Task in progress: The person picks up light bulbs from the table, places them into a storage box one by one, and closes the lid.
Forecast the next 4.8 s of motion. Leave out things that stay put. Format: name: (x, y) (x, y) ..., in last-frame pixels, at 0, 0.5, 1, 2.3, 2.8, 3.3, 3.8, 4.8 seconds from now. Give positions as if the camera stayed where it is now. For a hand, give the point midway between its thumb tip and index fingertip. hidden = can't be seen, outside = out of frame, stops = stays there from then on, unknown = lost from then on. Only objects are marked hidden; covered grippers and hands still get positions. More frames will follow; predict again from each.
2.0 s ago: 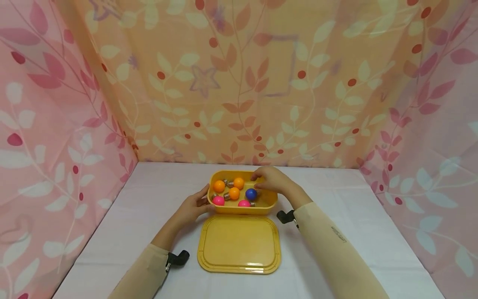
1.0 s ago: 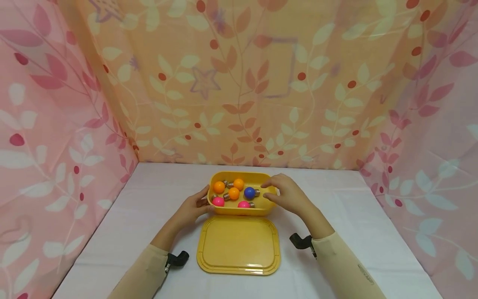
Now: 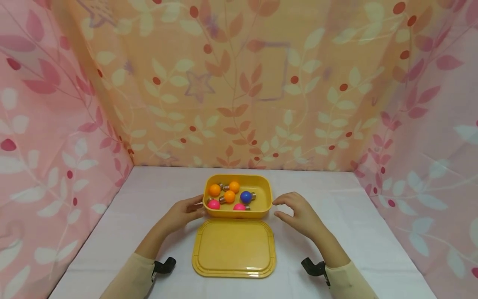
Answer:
left hand: (202, 205) (195, 215) (192, 226) (195, 246) stops
right hand: (273, 211) (275, 221) (278, 228) (275, 243) stops

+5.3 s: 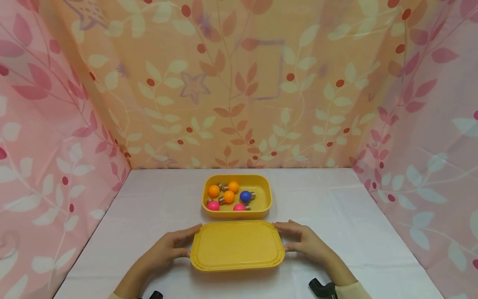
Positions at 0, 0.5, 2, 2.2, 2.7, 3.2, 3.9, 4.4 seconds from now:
yellow plastic box lid: (238, 245) (239, 241) (238, 229) (237, 224) (237, 221) (238, 215) (240, 204) (240, 196)
left hand: (195, 242) (197, 239) (195, 235) (195, 235) (192, 228) (193, 218) (198, 209) (201, 203)
right hand: (277, 238) (279, 233) (281, 231) (280, 231) (280, 226) (281, 217) (281, 210) (278, 203)

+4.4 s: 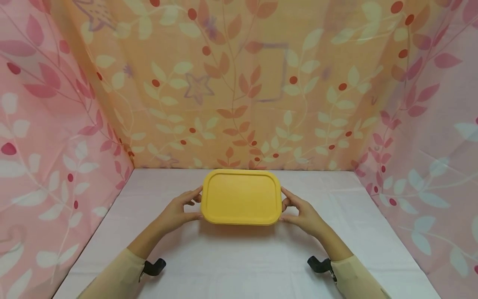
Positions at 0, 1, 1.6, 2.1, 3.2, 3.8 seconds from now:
right hand: (279, 204) (273, 196) (270, 197) (270, 198) (270, 201) (272, 205)

